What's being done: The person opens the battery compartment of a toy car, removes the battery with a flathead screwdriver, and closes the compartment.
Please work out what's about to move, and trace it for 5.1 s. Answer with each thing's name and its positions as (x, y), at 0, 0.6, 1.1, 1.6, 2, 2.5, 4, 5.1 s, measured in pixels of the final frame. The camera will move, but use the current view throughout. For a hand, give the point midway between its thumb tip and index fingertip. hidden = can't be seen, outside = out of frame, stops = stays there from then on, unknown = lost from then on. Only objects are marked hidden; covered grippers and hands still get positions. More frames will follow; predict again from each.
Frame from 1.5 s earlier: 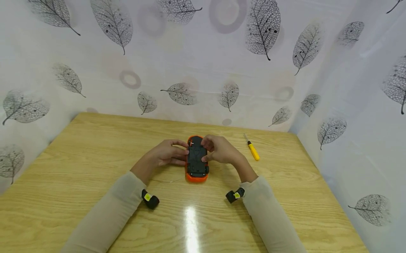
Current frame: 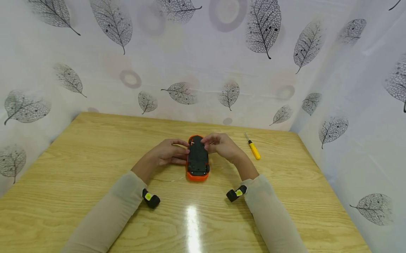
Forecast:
black battery cover: (198, 153) (198, 153) (198, 153) (198, 151) (198, 150) (197, 148) (222, 139) (223, 141)
right hand: (204, 146) (202, 144) (204, 145) (204, 145) (203, 144) (203, 142) (227, 132) (226, 135)

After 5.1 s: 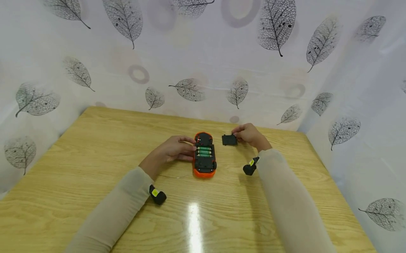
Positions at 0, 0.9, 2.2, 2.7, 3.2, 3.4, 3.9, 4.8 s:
yellow-handled screwdriver: (262, 150) (262, 150) (262, 150) (262, 150) (262, 150) (259, 149) (259, 148) (247, 140)
right hand: (233, 133) (237, 133) (242, 140) (249, 143) (257, 146) (258, 147) (258, 147) (249, 139)

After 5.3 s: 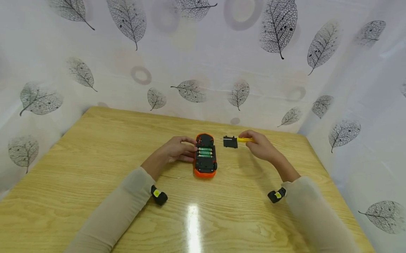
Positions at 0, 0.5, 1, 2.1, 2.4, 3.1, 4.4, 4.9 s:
yellow-handled screwdriver: (242, 140) (228, 142) (224, 144) (224, 143) (227, 143) (229, 141) (221, 142) (223, 142)
right hand: (242, 139) (227, 144) (223, 145) (224, 144) (225, 145) (225, 145) (222, 141) (223, 143)

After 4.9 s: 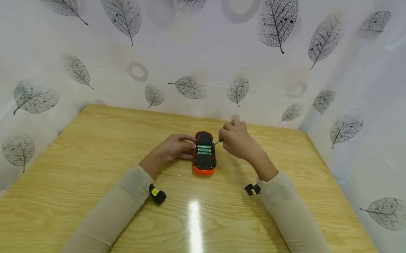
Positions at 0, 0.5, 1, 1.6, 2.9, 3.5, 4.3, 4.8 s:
yellow-handled screwdriver: (221, 141) (226, 141) (228, 143) (230, 141) (221, 144) (223, 145) (231, 144) (234, 145)
right hand: (221, 140) (224, 143) (224, 145) (225, 144) (222, 144) (224, 145) (228, 148) (229, 149)

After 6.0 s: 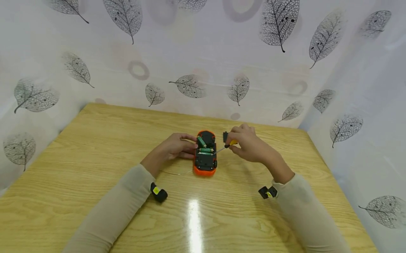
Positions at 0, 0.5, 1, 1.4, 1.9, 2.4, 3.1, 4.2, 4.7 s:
yellow-handled screwdriver: (231, 144) (228, 144) (222, 146) (220, 146) (221, 146) (218, 149) (221, 151) (227, 147) (223, 149)

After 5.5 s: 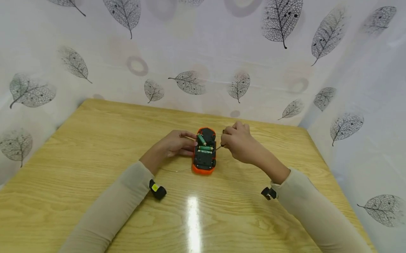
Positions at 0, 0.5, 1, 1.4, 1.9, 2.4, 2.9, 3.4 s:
yellow-handled screwdriver: (221, 147) (228, 148) (231, 146) (235, 143) (247, 135) (258, 131) (258, 135) (257, 136)
right hand: (223, 146) (225, 152) (228, 152) (232, 148) (245, 135) (258, 130) (260, 133) (258, 137)

